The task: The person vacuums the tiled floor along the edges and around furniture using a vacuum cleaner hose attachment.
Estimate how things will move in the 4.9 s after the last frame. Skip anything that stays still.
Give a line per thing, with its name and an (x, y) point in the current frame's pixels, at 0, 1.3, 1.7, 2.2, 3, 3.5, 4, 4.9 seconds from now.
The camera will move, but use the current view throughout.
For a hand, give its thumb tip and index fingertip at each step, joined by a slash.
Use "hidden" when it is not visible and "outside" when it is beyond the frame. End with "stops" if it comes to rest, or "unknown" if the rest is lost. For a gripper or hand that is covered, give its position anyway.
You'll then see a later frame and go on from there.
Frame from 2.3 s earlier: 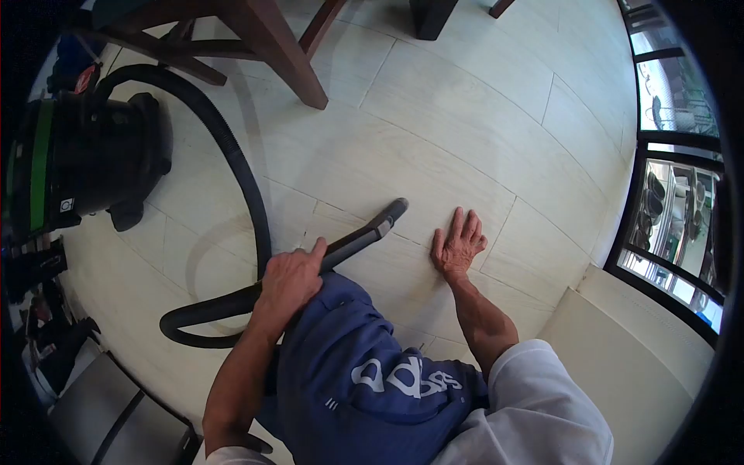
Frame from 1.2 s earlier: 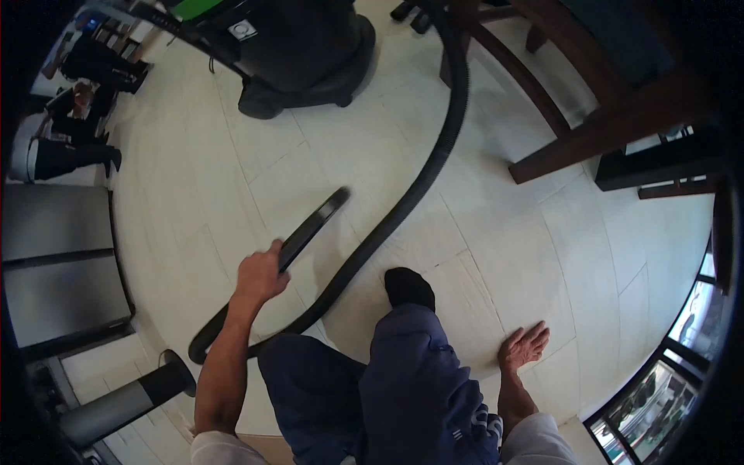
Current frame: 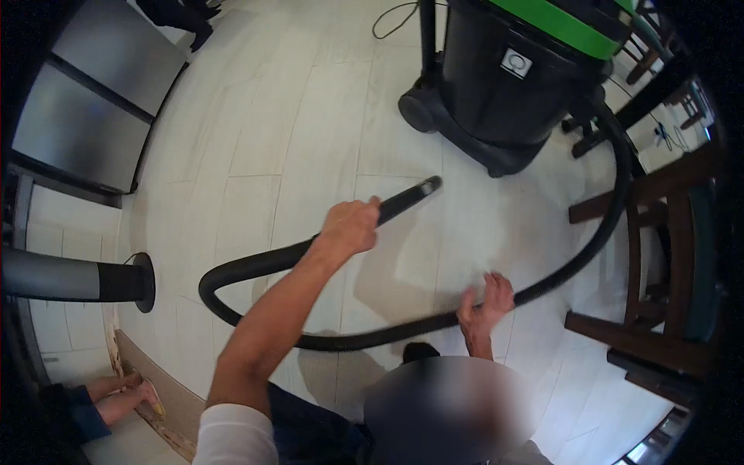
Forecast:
black vacuum hose with wand: (393, 206) (706, 169) hidden hidden hidden hidden hidden hidden
black and green vacuum canister: (517, 76) (517, 76) (521, 58) (341, 76) (169, 289) (160, 366) (92, 447) (174, 354)

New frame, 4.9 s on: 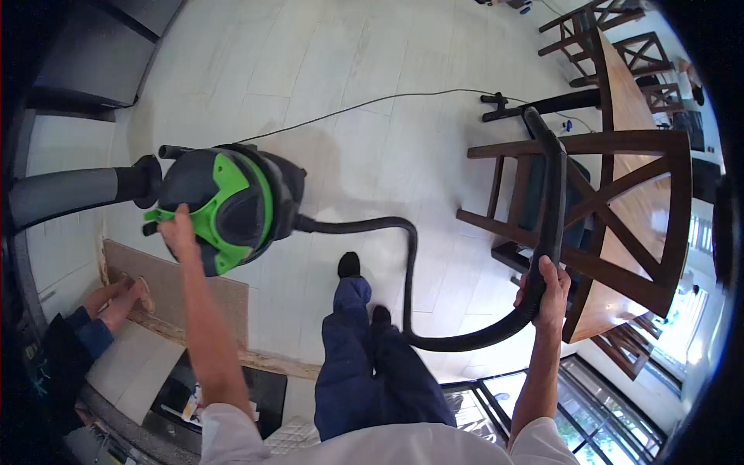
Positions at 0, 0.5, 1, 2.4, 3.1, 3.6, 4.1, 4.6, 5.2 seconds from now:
black vacuum hose with wand: (553, 203) (549, 212) (649, 194) (448, 212) (450, 184) (444, 174) (446, 169) (442, 170) (457, 157)
black and green vacuum canister: (230, 207) (202, 200) (202, 200) (202, 200) (202, 200) (202, 200) (190, 208) (191, 211) (201, 177)
left hand: (181, 204)/(173, 212) (269, 248)/(244, 222) (448, 386)/(441, 375) (447, 272)/(436, 264) (372, 358)/(358, 354) (309, 255)/(284, 243) (154, 249)/(135, 242) (133, 226)/(132, 232) (187, 135)/(158, 140)
right hand: (546, 257)/(536, 272) (545, 278)/(515, 273) (655, 322)/(625, 298) (443, 219)/(445, 221) (441, 194)/(446, 193) (440, 190)/(442, 192) (443, 186)/(445, 190) (438, 182)/(440, 185) (450, 164)/(451, 168)

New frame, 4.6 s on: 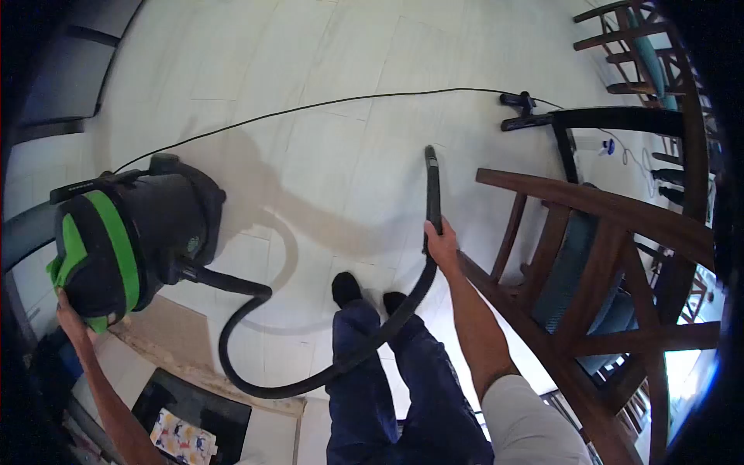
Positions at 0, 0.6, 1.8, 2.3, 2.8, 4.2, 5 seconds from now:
black vacuum hose with wand: (434, 201) (460, 182) (490, 130) (507, 146) (535, 137) (498, 102) (534, 114)
black and green vacuum canister: (137, 238) (133, 205) (134, 180) stops
black crevice tool with yellow band: (516, 100) (516, 100) (516, 100) (516, 100) (516, 100) (526, 147) (529, 144)
left hand: (61, 286)/(66, 285) (66, 201)/(48, 209) (465, 157)/(462, 131) (484, 149)/(473, 139) (509, 139)/(507, 126) (472, 92)/(470, 83) (514, 116)/(501, 104)
right hand: (426, 221)/(430, 223) (447, 193)/(449, 197) (480, 133)/(473, 147) (496, 144)/(490, 144) (526, 135)/(522, 133) (507, 143)/(522, 144) (532, 108)/(529, 112)

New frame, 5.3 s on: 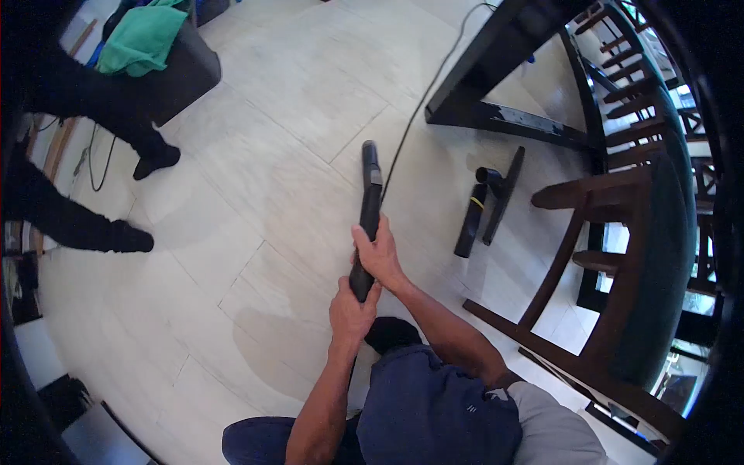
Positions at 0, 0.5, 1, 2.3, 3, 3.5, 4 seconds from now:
black vacuum hose with wand: (370, 212) (301, 218) (319, 163) (190, 233) (150, 318) (122, 307) (198, 353)
left hand: (382, 280)/(357, 282) (323, 287)/(303, 290) (333, 207)/(310, 211) (208, 266)/(199, 278) (175, 346)/(174, 358) (140, 318)/(143, 331) (222, 399)/(214, 401)
right hand: (358, 224)/(369, 218) (289, 237)/(303, 230) (324, 192)/(331, 165) (316, 191)/(325, 162) (183, 296)/(167, 279) (183, 295)/(166, 277) (187, 272)/(172, 264)

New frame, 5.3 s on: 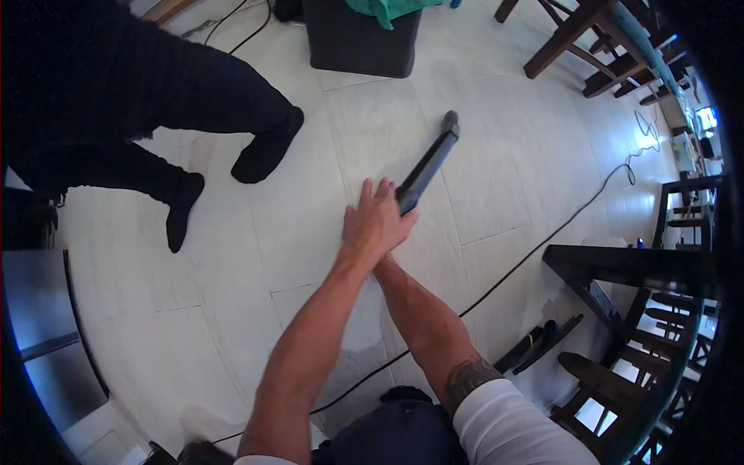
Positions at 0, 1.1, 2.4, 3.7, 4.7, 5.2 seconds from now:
black vacuum hose with wand: (424, 169) (208, 201) (224, 94) (235, 24) (183, 53) (182, 64)
left hand: (414, 213)/(386, 186) (222, 240)/(208, 257) (224, 124)/(214, 138) (235, 39)/(227, 53) (182, 68)/(175, 82) (182, 76)/(175, 93)
right hand: (384, 212)/(382, 187) (349, 206)/(370, 177) (344, 193)/(360, 165) (270, 80)/(278, 60) stops

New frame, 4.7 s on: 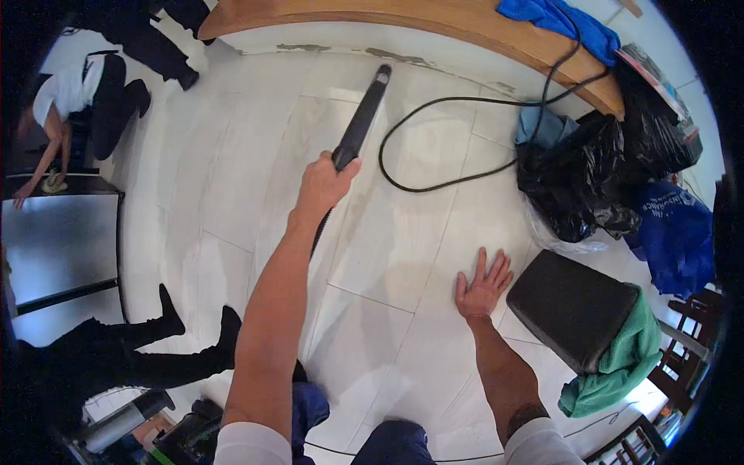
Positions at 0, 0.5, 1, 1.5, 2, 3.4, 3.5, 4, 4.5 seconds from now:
black vacuum hose with wand: (362, 120) (357, 151) (302, 223) (254, 257) (245, 142) (356, 108) (393, 116) (401, 235) (422, 225)
left hand: (355, 162)/(333, 169) (356, 204)/(332, 209) (310, 276)/(295, 283) (274, 301)/(262, 309) (253, 175)/(244, 193) (351, 152)/(333, 160) (385, 160)/(365, 165) (384, 298)/(363, 285) (400, 297)/(380, 288)

